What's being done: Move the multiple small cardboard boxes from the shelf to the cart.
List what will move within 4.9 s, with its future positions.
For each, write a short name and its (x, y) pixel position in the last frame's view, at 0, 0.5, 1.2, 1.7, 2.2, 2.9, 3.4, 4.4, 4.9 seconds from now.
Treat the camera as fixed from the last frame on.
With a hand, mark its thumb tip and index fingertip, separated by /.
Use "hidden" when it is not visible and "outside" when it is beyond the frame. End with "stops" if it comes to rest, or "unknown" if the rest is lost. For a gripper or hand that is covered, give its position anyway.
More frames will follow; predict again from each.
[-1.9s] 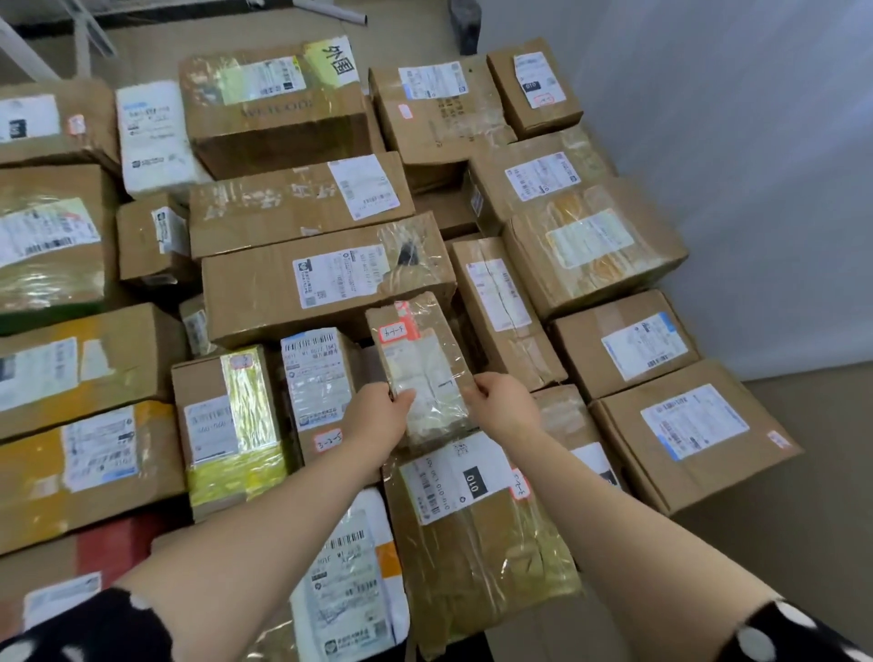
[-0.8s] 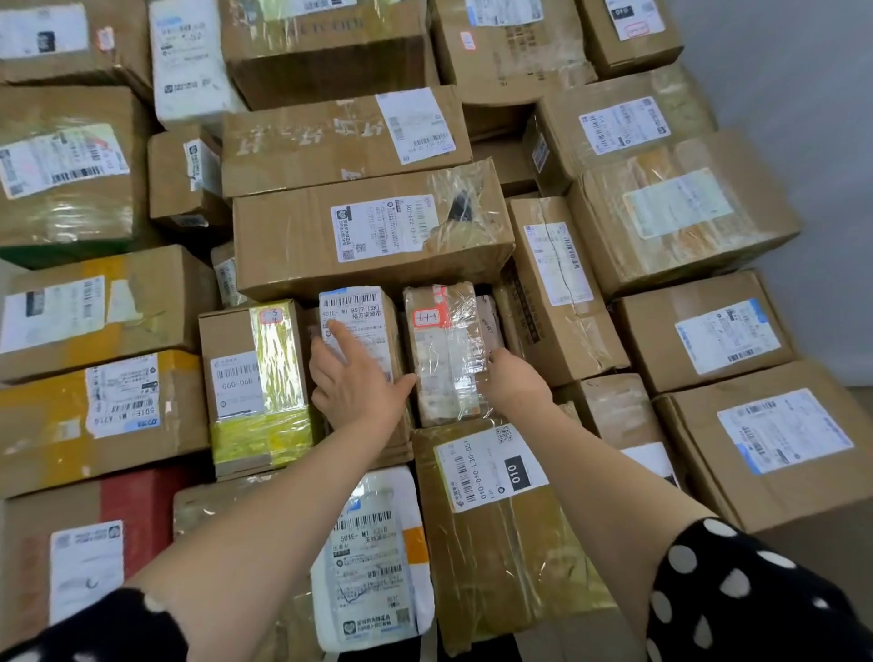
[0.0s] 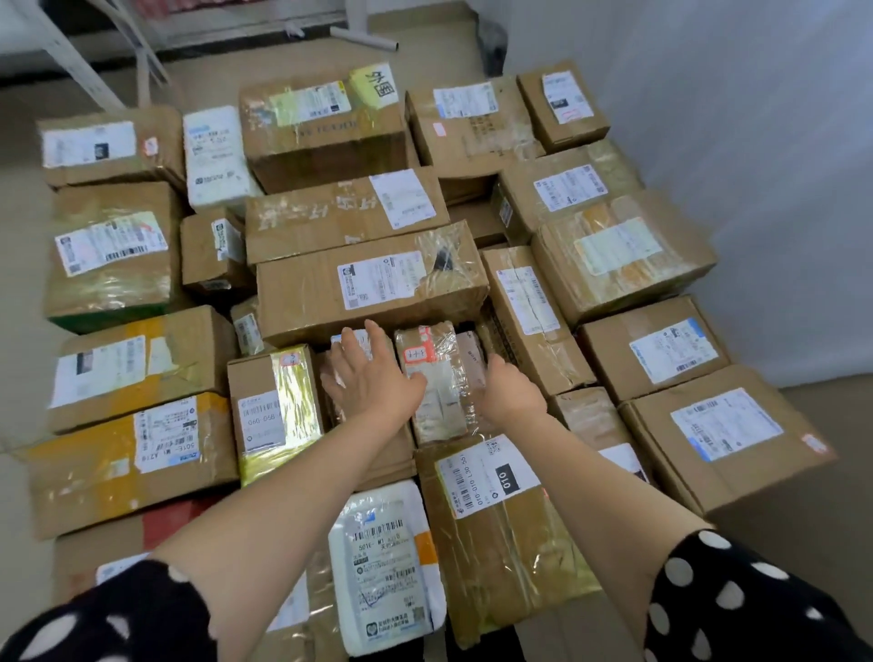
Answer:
left hand: (418, 370)/(366, 318) (483, 460)/(515, 361) outside unknown
right hand: (481, 386)/(489, 365) (542, 520)/(628, 485) outside unknown

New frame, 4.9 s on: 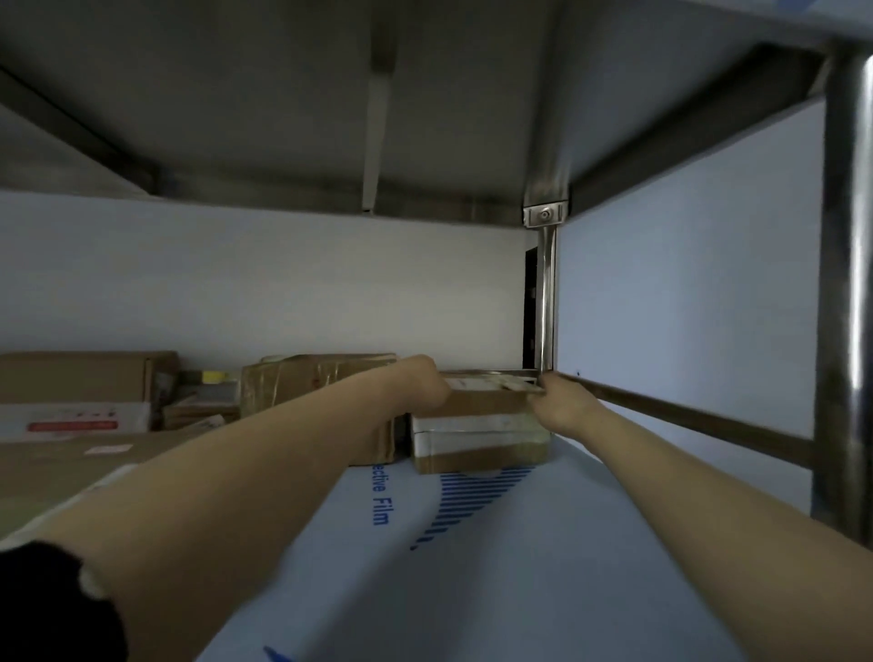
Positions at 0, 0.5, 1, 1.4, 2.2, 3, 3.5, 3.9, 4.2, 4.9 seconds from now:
flat cardboard box with white label and red sticker: (479, 423) (488, 427) (527, 486) (391, 569) hidden hidden hidden hidden hidden hidden
left hand: (445, 382)/(432, 384) (441, 384)/(435, 405) (453, 420)/(427, 417) (210, 494)/(229, 466) unknown
right hand: (532, 392)/(537, 392) (531, 382)/(536, 393) (597, 433)/(607, 431) (614, 544)/(590, 541) unknown

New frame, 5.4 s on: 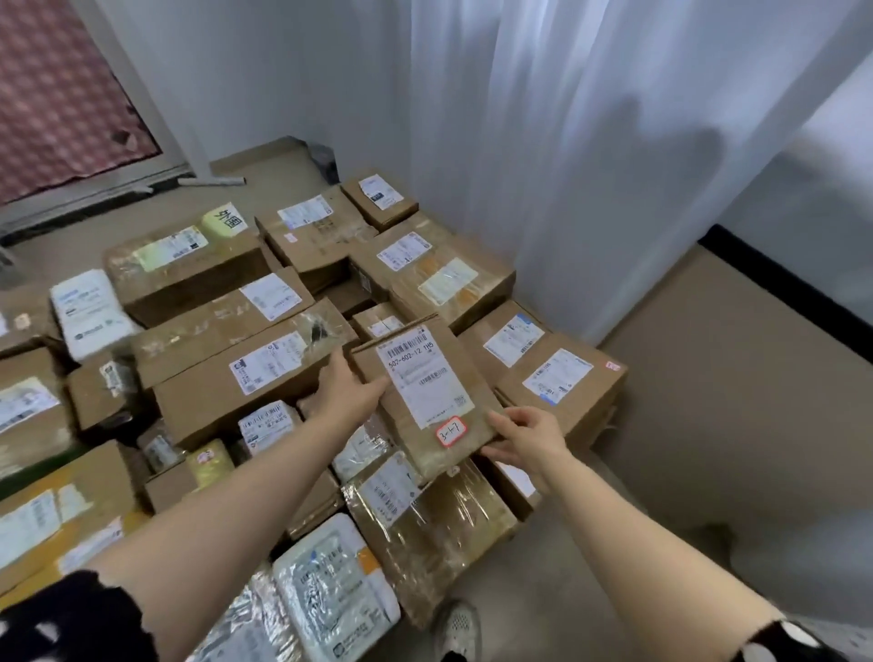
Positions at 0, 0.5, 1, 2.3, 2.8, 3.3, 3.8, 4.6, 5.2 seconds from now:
flat cardboard box with white label and red sticker: (427, 393) (416, 304) (370, 257) (339, 268) (342, 275) (340, 282) stops
left hand: (391, 378)/(352, 344) (408, 326)/(398, 320) (358, 276)/(347, 266) (347, 295)/(328, 286) (361, 294)/(339, 293) (361, 304)/(350, 288) (366, 314)/(356, 292) (501, 419)/(494, 394) (512, 460)/(499, 420)
right hand: (486, 416)/(494, 419) (467, 318)/(466, 328) (415, 266)/(406, 269) (381, 267)/(379, 259) (389, 275)/(379, 275) (382, 290)/(365, 277) (388, 301)/(366, 279) (545, 407)/(550, 383) (555, 474)/(565, 477)

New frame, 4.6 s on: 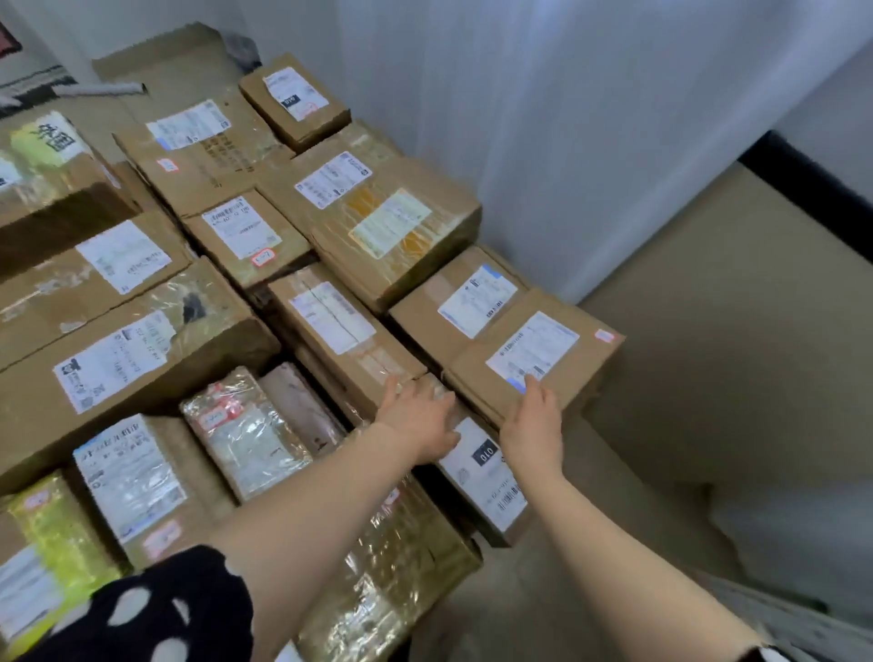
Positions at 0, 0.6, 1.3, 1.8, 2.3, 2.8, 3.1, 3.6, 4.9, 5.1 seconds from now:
left hand: (459, 428)/(452, 388) (474, 478)/(460, 420) (476, 508)/(459, 436) outside unknown
right hand: (519, 408)/(528, 372) (531, 493)/(545, 490) (561, 516)/(584, 505) outside unknown

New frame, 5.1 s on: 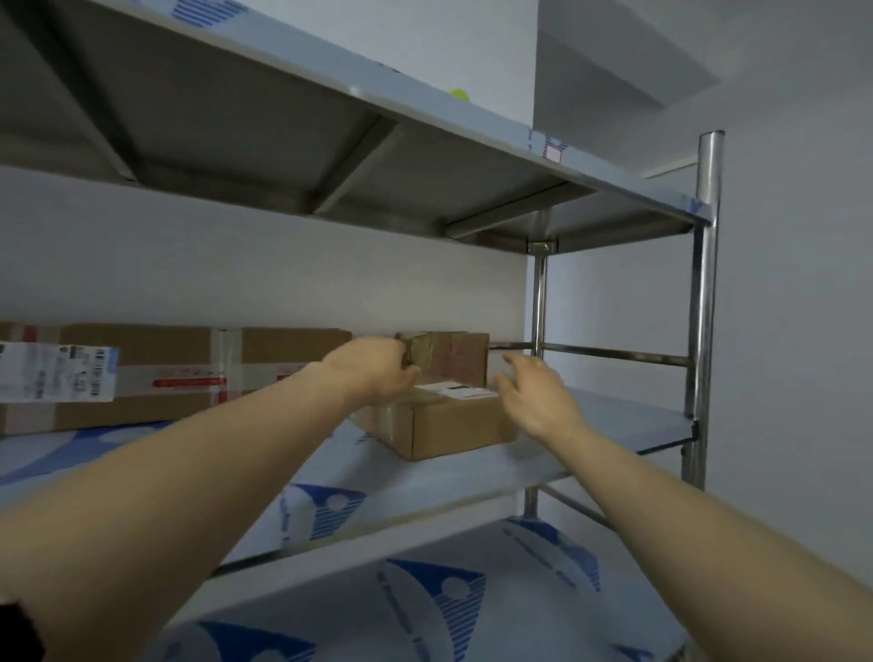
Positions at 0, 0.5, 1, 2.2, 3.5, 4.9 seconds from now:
taped cardboard box with blue-and-white label: (447, 358) (464, 361) (451, 363) (530, 334) hidden hidden
left hand: (419, 363)/(397, 369) (452, 326)/(429, 319) (439, 325)/(437, 335) (508, 354)/(493, 339) unknown
right hand: (497, 370)/(507, 352) (500, 328)/(498, 325) (483, 325)/(479, 332) (581, 349)/(580, 345) unknown

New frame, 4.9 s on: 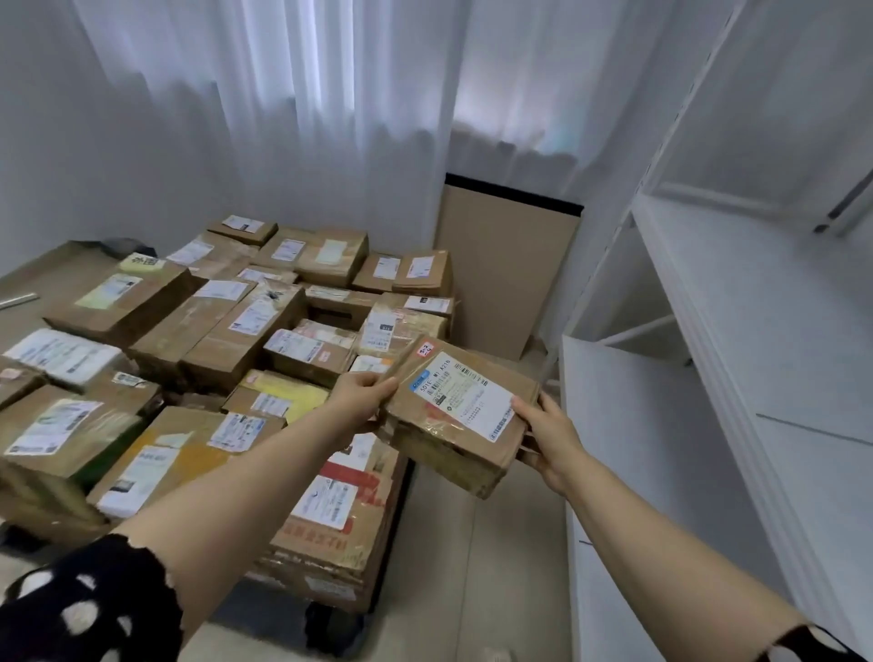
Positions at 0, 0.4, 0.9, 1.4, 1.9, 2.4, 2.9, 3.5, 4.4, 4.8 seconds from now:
small tape-wrapped box with red sticker: (325, 334) (325, 334) (325, 334) (325, 334) (325, 334) (319, 335) (324, 340) (323, 319) (272, 334) (272, 343)
taped cardboard box with blue-and-white label: (457, 414) (447, 328) (402, 284) (365, 278) (362, 277) stops
left hand: (396, 378)/(396, 384) (410, 298)/(410, 303) (370, 267)/(365, 268) (338, 273)/(335, 278) (337, 289)/(342, 284) (328, 327)/(323, 343) (323, 334)/(313, 350) (317, 317)/(317, 324) (290, 321)/(273, 331) (323, 263)/(304, 270)
right hand: (509, 399)/(513, 385) (494, 304)/(493, 304) (437, 258)/(433, 263) (388, 243)/(383, 248) (375, 244)/(366, 236) (343, 319)/(336, 326) (344, 319)/(338, 328) (343, 295)/(333, 297) (311, 308)/(283, 306) (358, 250)/(348, 246)

